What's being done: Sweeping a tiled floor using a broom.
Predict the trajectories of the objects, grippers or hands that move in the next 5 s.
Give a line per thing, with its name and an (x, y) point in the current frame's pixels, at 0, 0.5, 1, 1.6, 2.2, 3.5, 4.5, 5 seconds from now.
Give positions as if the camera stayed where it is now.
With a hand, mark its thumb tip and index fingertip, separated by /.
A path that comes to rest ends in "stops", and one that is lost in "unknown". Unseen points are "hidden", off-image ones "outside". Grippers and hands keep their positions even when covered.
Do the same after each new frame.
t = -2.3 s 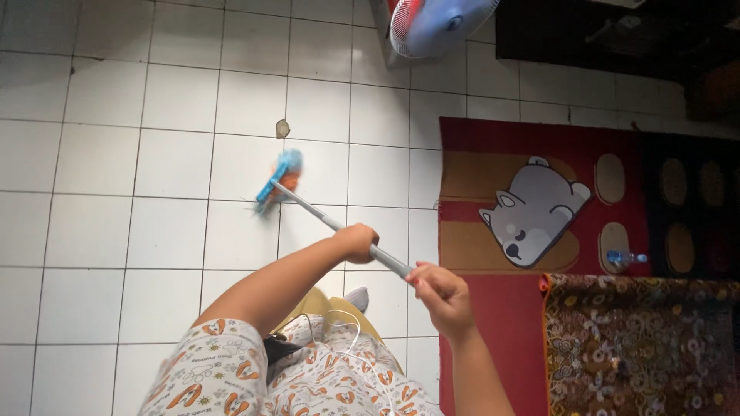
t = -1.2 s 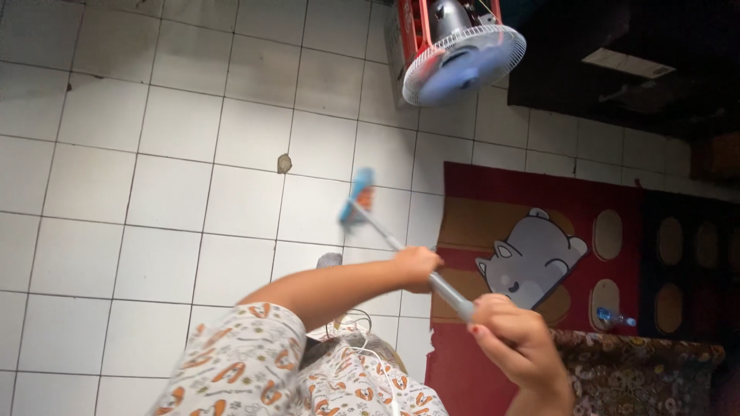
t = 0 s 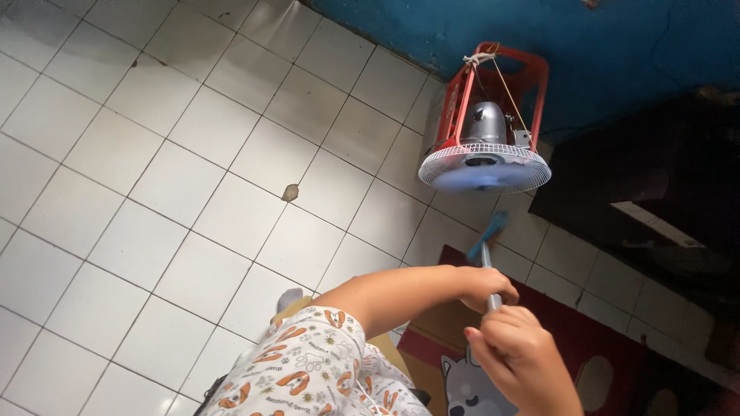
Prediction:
blue and orange broom with gray handle: (487, 261) (322, 224) (303, 224) (207, 229) (62, 215) (3, 78) outside outside
left hand: (492, 316)/(508, 310) (371, 257)/(375, 252) (403, 255)/(386, 250) (296, 248)/(292, 247) (197, 215)/(190, 209) (129, 108)/(108, 108) (53, 107)/(49, 100) (29, 70)/(9, 58)
right hand: (472, 337)/(496, 355) (413, 285)/(429, 293) (469, 310)/(474, 309) (296, 275)/(312, 273) (146, 243)/(184, 237) (57, 154)/(64, 133) outside outside

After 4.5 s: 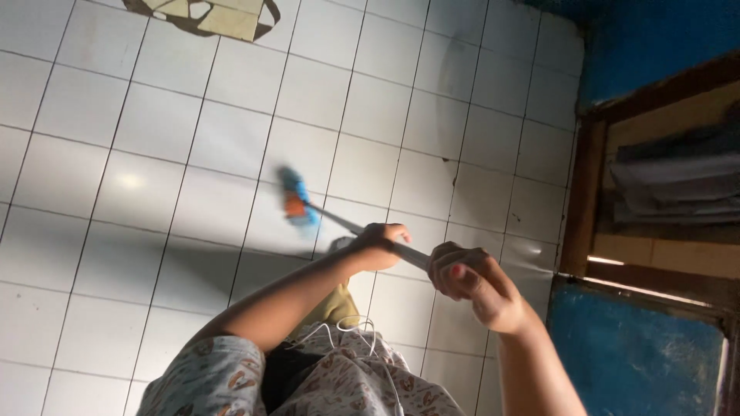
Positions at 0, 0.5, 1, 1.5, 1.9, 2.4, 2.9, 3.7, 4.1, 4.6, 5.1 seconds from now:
blue and orange broom with gray handle: (350, 226) (412, 139) (360, 127) (346, 93) (434, 23) outside (321, 9) outside outside outside (521, 90)
left hand: (401, 252)/(404, 242) (417, 196)/(420, 180) (426, 171)/(421, 163) (402, 131)/(403, 126) (446, 90)/(450, 83) outside (366, 65)/(358, 58) (477, 7)/(462, 7) (479, 19)/(470, 16) (517, 45)/(516, 37) (454, 152)/(457, 149)
right hand: (457, 268)/(462, 295) (385, 221)/(400, 226) (474, 151)/(464, 163) (435, 82)/(436, 97) (426, 59)/(444, 64) outside (387, 41)/(386, 42) outside outside outside (546, 36)/(537, 44)

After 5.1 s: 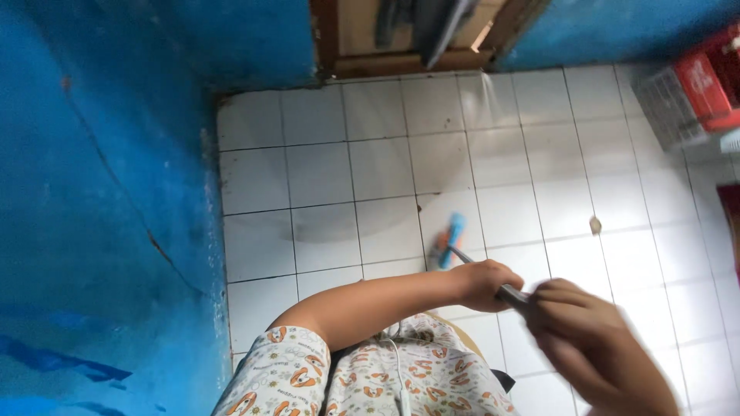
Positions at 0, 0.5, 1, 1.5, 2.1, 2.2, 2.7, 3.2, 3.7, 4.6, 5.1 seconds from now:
blue and orange broom with gray handle: (465, 258) (375, 239) (447, 247) (622, 298) (461, 212) (475, 210) outside (694, 235) (610, 167) outside (598, 103)
left hand: (513, 304)/(504, 297) (414, 277)/(405, 275) (501, 290)/(479, 289) (613, 353)/(610, 348) (477, 264)/(479, 259) (492, 262)/(493, 256) outside (667, 292)/(662, 285) (610, 216)/(607, 214) outside (616, 141)/(611, 139)
right hand: (535, 339)/(543, 346) (458, 328)/(464, 328) (607, 353)/(596, 358) (684, 393)/outside (561, 309)/(559, 319) (588, 307)/(586, 319) outside outside outside outside outside

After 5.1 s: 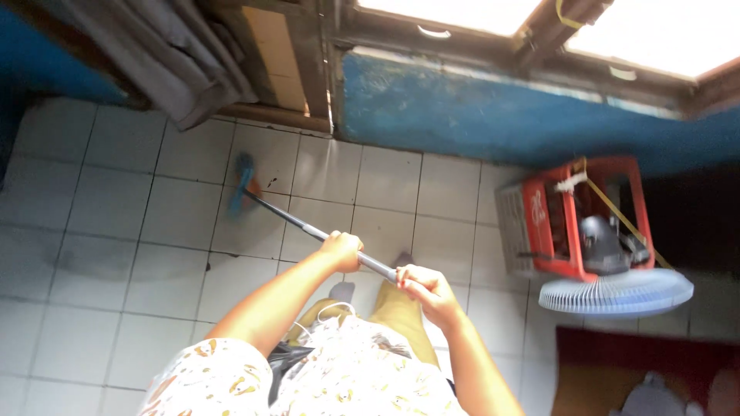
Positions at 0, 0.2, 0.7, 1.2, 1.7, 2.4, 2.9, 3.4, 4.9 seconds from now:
blue and orange broom with gray handle: (310, 229) (356, 224) (525, 183) (413, 195) (307, 188) (278, 198) (160, 223) (140, 231) (78, 258)
left hand: (359, 261)/(359, 257) (418, 254)/(412, 247) (577, 239)/(561, 217) (460, 225)/(453, 223) (368, 208)/(362, 206) (350, 219)/(348, 220) (239, 237)/(233, 235) (248, 227)/(238, 230) (168, 215)/(159, 227)
right hand: (406, 286)/(415, 295) (497, 261)/(489, 264) (638, 197)/(633, 204) (524, 219)/(533, 220) (402, 203)/(409, 209) (302, 208)/(312, 203) (213, 237)/(227, 234) (119, 205)/(145, 202) (66, 208)/(80, 207)

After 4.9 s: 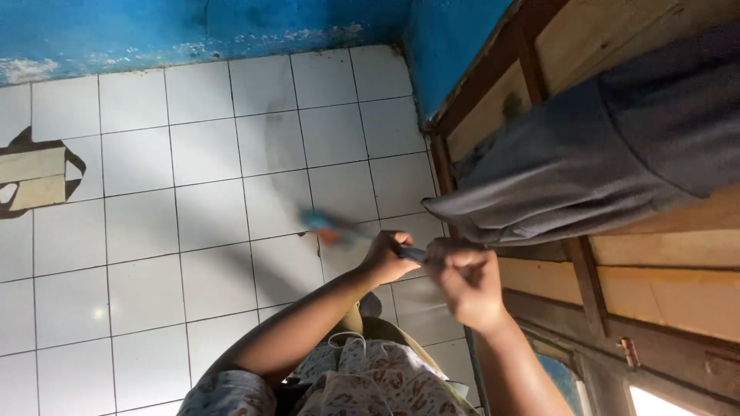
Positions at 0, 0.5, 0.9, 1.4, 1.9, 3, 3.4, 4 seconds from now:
blue and orange broom with gray handle: (368, 237) (392, 162) (428, 173) (426, 130) (432, 57) (392, 21) (369, 22) (266, 38)
left hand: (424, 261)/(408, 254) (418, 207)/(404, 202) (483, 219)/(465, 216) (458, 197)/(458, 199) (463, 114)/(453, 112) (434, 70)/(424, 70) (413, 43)/(415, 46) (320, 85)/(319, 83)
right hand: (434, 265)/(443, 282) (404, 239)/(413, 241) (484, 281)/(488, 275) (453, 163)/(471, 161) (483, 120)/(493, 115) (402, 44)/(422, 43) unknown

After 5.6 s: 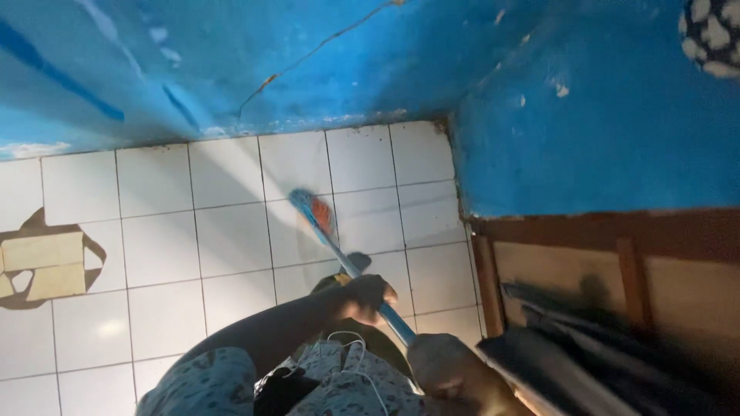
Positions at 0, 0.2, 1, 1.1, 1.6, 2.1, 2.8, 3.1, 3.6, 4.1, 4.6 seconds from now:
blue and orange broom with gray handle: (348, 266) (342, 273) (348, 306) (312, 335) (203, 340) (305, 399) outside outside outside outside outside
left hand: (382, 317)/(382, 310) (385, 326)/(376, 321) (392, 354)/(372, 344) (369, 373)/(350, 364) (273, 376)/(270, 374) outside/(306, 405) outside outside outside outside outside

